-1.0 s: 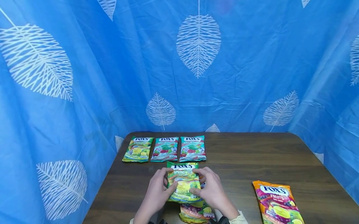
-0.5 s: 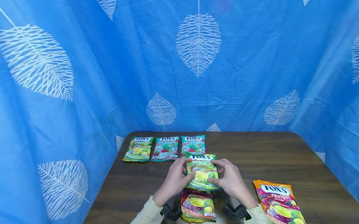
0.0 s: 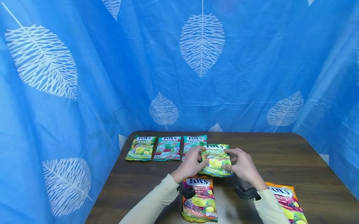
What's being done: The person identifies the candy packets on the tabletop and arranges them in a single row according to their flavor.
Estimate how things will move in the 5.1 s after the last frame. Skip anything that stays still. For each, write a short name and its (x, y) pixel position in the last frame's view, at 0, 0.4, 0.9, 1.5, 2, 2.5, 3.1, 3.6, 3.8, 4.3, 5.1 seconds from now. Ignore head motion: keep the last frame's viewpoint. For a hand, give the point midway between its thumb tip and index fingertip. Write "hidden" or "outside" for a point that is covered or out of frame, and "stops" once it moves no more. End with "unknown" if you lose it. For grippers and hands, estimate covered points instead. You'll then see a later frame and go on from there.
green Fox's Spring Tea candy packet: (216, 160) (223, 152) (227, 148) stops
left hand: (209, 155) (217, 148) (221, 145) (220, 147) (219, 148) (214, 151) (197, 169) (190, 184) (188, 188) (190, 195) (192, 195)
right hand: (225, 160) (232, 151) (237, 148) (235, 149) (235, 149) (227, 153) (222, 171) (216, 188) (214, 192) (209, 199) (209, 200)

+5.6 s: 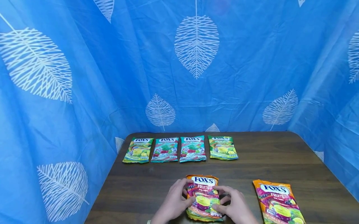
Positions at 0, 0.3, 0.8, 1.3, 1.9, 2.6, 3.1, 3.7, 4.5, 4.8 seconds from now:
orange Fox's Fruits candy packet: (204, 198) (214, 192) (232, 176) (249, 159) (252, 150) stops
left hand: (197, 192) (206, 186) (224, 171) (240, 157) (246, 150) (246, 148) (245, 148) (248, 151) (257, 175) (264, 191)
right hand: (213, 197) (224, 191) (243, 175) (259, 160) (262, 152) (262, 149) (264, 150) (260, 149) (267, 170) (280, 180)

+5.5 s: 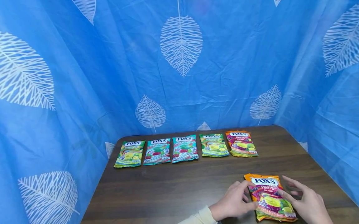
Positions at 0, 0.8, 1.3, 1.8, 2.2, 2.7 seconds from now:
orange Fox's Fruits candy packet: (270, 198) (270, 197) (270, 198) (274, 188) (275, 168) (274, 152)
left hand: (259, 197) (263, 203) (265, 203) (268, 192) (269, 172) (268, 155)
right hand: (282, 185) (279, 194) (279, 197) (284, 187) (288, 165) (285, 150)

